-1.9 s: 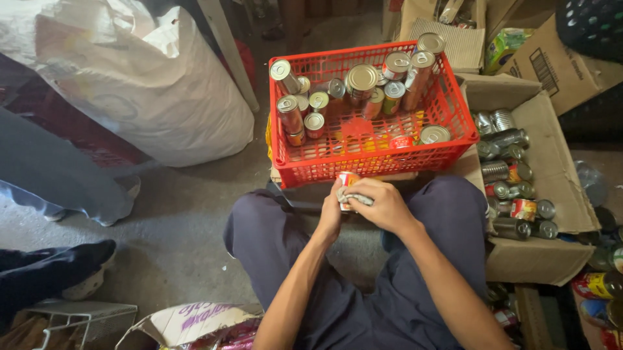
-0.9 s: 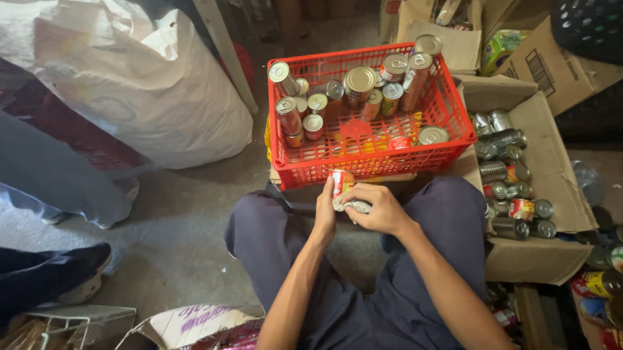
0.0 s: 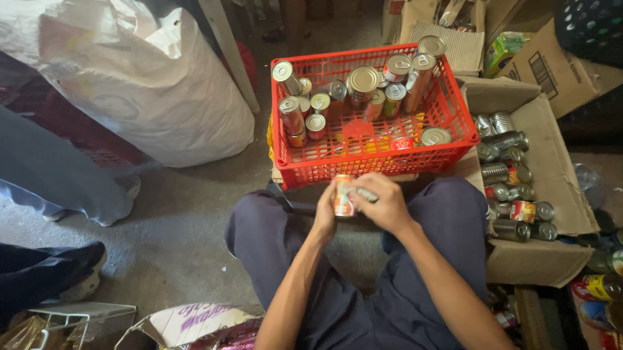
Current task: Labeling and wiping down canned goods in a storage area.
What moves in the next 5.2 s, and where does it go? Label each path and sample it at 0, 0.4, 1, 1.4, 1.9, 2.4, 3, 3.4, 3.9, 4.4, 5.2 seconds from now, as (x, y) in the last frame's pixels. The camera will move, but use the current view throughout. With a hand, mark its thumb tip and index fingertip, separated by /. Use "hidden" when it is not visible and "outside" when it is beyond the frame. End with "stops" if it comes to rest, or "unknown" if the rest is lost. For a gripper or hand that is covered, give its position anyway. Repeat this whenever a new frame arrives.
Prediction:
white wiping rag: (361, 193) (346, 215) (346, 213) (361, 193) (367, 182) (352, 199) (348, 204) (354, 205) (363, 190) (354, 195) (356, 193)
left hand: (336, 177)/(351, 182) (328, 180)/(343, 184) (324, 181)/(336, 184) (332, 182)/(345, 186) (342, 186)/(347, 183) (332, 183)/(346, 187) (333, 187)/(340, 193) (340, 185)/(339, 186) (344, 183)/(354, 182) (334, 181)/(348, 189) (342, 183)/(347, 182)
right hand: (352, 196)/(350, 187) (338, 217)/(337, 214) (339, 219)/(336, 214) (355, 197)/(354, 194) (367, 185)/(362, 179) (348, 203)/(348, 195) (349, 208)/(347, 203) (357, 211)/(351, 199) (364, 194)/(357, 184) (354, 200)/(350, 189) (354, 195)/(350, 189)

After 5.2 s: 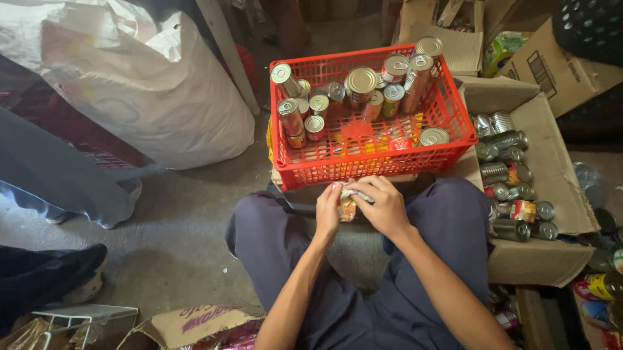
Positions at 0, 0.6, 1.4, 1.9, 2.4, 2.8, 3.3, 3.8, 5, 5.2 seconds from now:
small red and yellow can: (346, 205) (335, 195) (339, 198) (344, 207) (355, 207) (350, 205) (351, 204) (357, 207) (339, 191) (342, 188)
white wiping rag: (354, 193) (348, 206) (360, 195) (356, 190) (363, 198) (363, 201) (366, 204) (366, 194) (363, 189) (357, 191)
left hand: (340, 183)/(346, 182) (322, 181)/(333, 183) (337, 180)/(340, 187) (339, 181)/(347, 186) (369, 220)/(360, 193) (361, 216)/(354, 188) (360, 212)/(355, 187) (362, 218)/(358, 196) (333, 175)/(345, 183) (344, 176)/(356, 181)
right hand: (352, 195)/(348, 189) (348, 211)/(343, 202) (355, 200)/(354, 189) (355, 195)/(349, 186) (366, 202)/(360, 194) (360, 207)/(358, 199) (359, 209)/(359, 202) (361, 199)/(362, 191) (369, 194)/(369, 180) (360, 194)/(358, 187)

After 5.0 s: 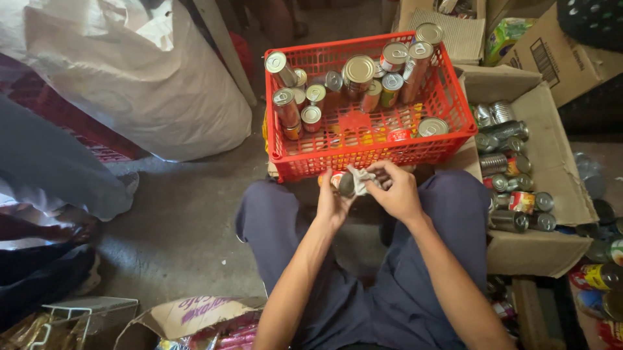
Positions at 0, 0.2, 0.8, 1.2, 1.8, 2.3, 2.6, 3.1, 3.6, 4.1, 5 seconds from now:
small red and yellow can: (337, 182) (340, 179) (341, 177) (343, 178) (352, 183) (481, 225) (581, 223) (559, 227) (551, 226) stops
white wiping rag: (361, 180) (355, 182) (355, 192) (367, 184) (392, 183) (496, 239) (577, 235) (559, 241) (520, 234) (417, 108) (363, 180)
short green-labelled can: (358, 73) (358, 73) (358, 73) (358, 73) (358, 73) (358, 73) (358, 73) (358, 73) (358, 73) (358, 73) (348, 172)
left hand: (331, 166)/(343, 174) (342, 167)/(355, 172) (346, 166)/(353, 173) (344, 165)/(349, 172) (363, 178)/(350, 170) (450, 247)/(451, 202) (448, 226)/(441, 210) (436, 220)/(432, 209) (436, 222)/(428, 208) (400, 208)/(391, 200) (325, 168)/(340, 157)
right hand: (367, 186)/(367, 171) (358, 186)/(356, 178) (356, 192)/(359, 189) (366, 180)/(369, 176) (391, 185)/(391, 179) (472, 233)/(487, 240) (566, 218)/(581, 228) (538, 224)/(573, 238) (506, 221)/(511, 219) (400, 109)/(414, 85) (340, 195)/(341, 148)

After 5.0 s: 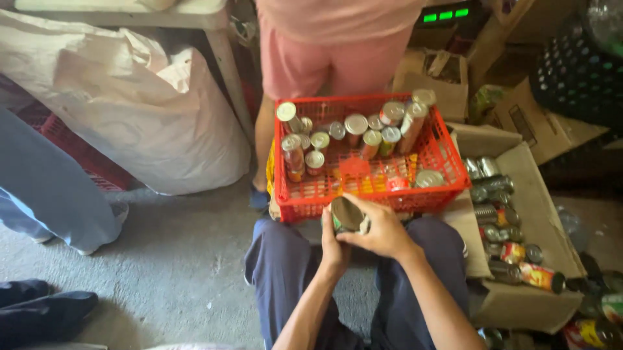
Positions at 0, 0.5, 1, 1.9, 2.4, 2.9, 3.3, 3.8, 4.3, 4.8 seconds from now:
white wiping rag: (364, 225) (365, 215) (352, 211) (354, 218) (357, 221) (364, 227) (372, 228) (368, 228) (369, 239) (369, 242)
short green-labelled can: (347, 215) (361, 232) (349, 227) (346, 226) (347, 227) (346, 227) (354, 230) (354, 232) (353, 230) (357, 235)
left hand: (325, 210)/(339, 200) (353, 211)/(370, 224) (342, 209)/(351, 214) (337, 210)/(349, 210) (335, 211)/(351, 211) (332, 210)/(348, 213) (353, 217)/(359, 215) (356, 216)/(363, 219) (350, 212)/(356, 220) (358, 218)/(362, 226)
right hand: (341, 238)/(343, 193) (362, 218)/(359, 206) (347, 252)/(354, 214) (357, 246)/(352, 219) (364, 241)/(356, 220) (370, 238)/(358, 227) (374, 234)/(373, 222) (373, 238)/(369, 229) (362, 244)/(365, 236) (361, 251)/(365, 241)

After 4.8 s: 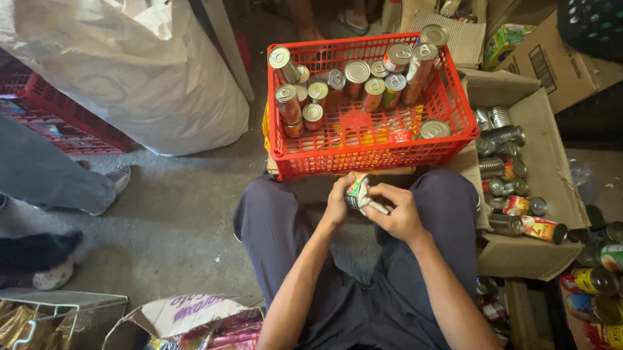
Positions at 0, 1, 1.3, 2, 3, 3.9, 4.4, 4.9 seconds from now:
white wiping rag: (369, 197) (377, 184) (378, 181) (379, 177) (359, 182) (364, 175) (361, 176) (362, 179)
short green-labelled can: (358, 192) (352, 174) (352, 174) (359, 185) (349, 182) stops
left hand: (358, 174)/(363, 183) (369, 186)/(349, 154) (365, 186)/(347, 155) (359, 176)/(367, 165) (348, 170)/(355, 164) (353, 176)/(350, 166) (352, 178)/(350, 168) (349, 174)/(347, 164)
right hand: (361, 207)/(365, 197) (369, 190)/(369, 178) (375, 184)/(374, 170) (380, 183)/(377, 164) (359, 191)/(357, 174) (369, 184)/(364, 167) (367, 186)/(364, 165) (362, 191)/(363, 166)

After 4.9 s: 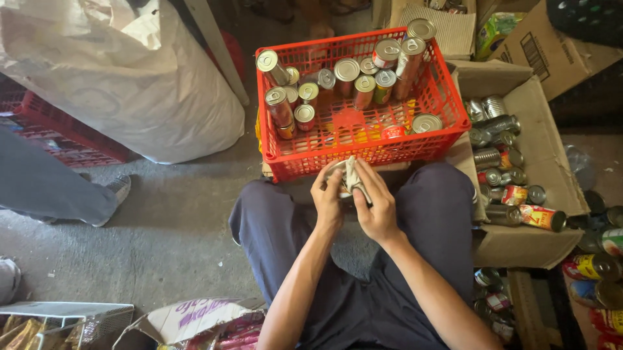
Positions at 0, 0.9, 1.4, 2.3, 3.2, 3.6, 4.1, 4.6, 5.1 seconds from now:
white wiping rag: (353, 176) (366, 169) (361, 169) (367, 172) (361, 172) (351, 173) (369, 169) (362, 184) (360, 185)
short green-labelled can: (341, 180) (350, 182) (347, 182) (352, 183) (349, 189) (346, 183) (359, 187) (351, 182) (356, 190)
left hand: (341, 171)/(340, 161) (338, 171)/(348, 167) (336, 170)/(342, 170) (340, 173)/(349, 162) (348, 180)/(352, 169) (336, 167)/(354, 168) (374, 191)/(361, 170) (366, 196)/(348, 165) (366, 206)/(360, 171)
right hand: (354, 188)/(354, 163) (372, 179)/(361, 164) (368, 182)/(361, 161) (374, 181)/(366, 161) (370, 180)/(359, 164) (359, 186)/(349, 166) (381, 173)/(369, 163) (360, 193)/(351, 185) (358, 190)/(356, 184)

